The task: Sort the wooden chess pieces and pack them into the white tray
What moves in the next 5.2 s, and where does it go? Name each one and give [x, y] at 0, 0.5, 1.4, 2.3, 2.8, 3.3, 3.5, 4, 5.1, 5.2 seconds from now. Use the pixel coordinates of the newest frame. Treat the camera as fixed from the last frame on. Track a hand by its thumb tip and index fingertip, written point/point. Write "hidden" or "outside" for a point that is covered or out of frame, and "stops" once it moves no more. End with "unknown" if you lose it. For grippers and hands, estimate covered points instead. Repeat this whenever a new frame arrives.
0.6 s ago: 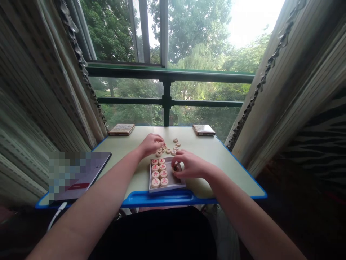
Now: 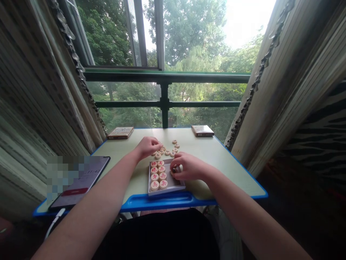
left hand: [163, 144]/[160, 150] [161, 146]/[156, 152] [160, 145]/[156, 150] [149, 144]/[154, 139] [153, 143]/[157, 142] [159, 146]/[160, 145] stops
right hand: [175, 174]/[172, 171] [176, 173]/[172, 170] [176, 170]/[172, 167] [178, 156]/[180, 164] [178, 154]/[180, 162] [177, 151]/[182, 160] stops

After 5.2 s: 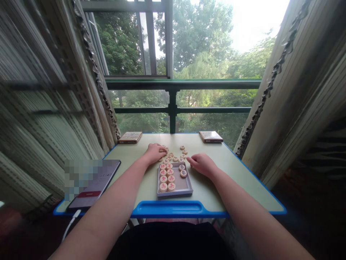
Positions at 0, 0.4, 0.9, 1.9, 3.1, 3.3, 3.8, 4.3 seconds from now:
round wooden chess piece with dark character: [165, 152] [174, 146] [181, 151] [182, 164] stops
left hand: [166, 153]/[165, 151] [174, 147]/[175, 146] [183, 154]/[183, 154] [178, 155]/[178, 155] [180, 160]/[180, 163] [167, 147]/[168, 151] [161, 149]/[165, 149] [162, 151]/[167, 147]
right hand: [187, 157]/[192, 168] [187, 156]/[186, 152] [184, 153]/[181, 150] [182, 167]/[181, 162] [183, 168]/[182, 164] [189, 156]/[186, 156] [191, 158]/[186, 150] [189, 153]/[182, 149]

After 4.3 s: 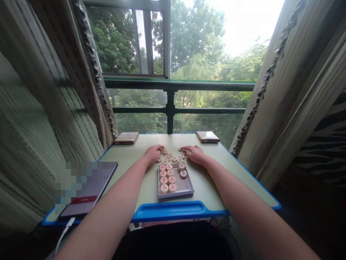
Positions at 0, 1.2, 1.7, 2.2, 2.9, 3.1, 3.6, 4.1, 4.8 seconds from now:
left hand: [160, 152]/[165, 148] [150, 152]/[157, 147] [157, 157]/[160, 149] [162, 159]/[165, 149] [163, 154]/[162, 153] [160, 154]/[163, 151] [164, 154]/[164, 152] [174, 153]/[171, 148] [177, 156]/[176, 152]
right hand: [188, 153]/[181, 149] [185, 154]/[184, 149] [188, 156]/[185, 155] [187, 157]/[182, 155] [184, 156]/[181, 156] [182, 157]/[179, 157] [183, 154]/[181, 154] [178, 155]/[176, 149] [179, 156]/[178, 152]

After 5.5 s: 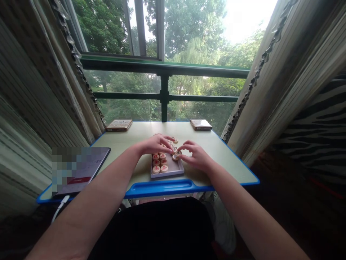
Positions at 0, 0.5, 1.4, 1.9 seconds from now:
left hand: [173, 153]/[174, 152] [174, 155]/[174, 154] [169, 147]/[171, 151] [170, 145]/[171, 149]

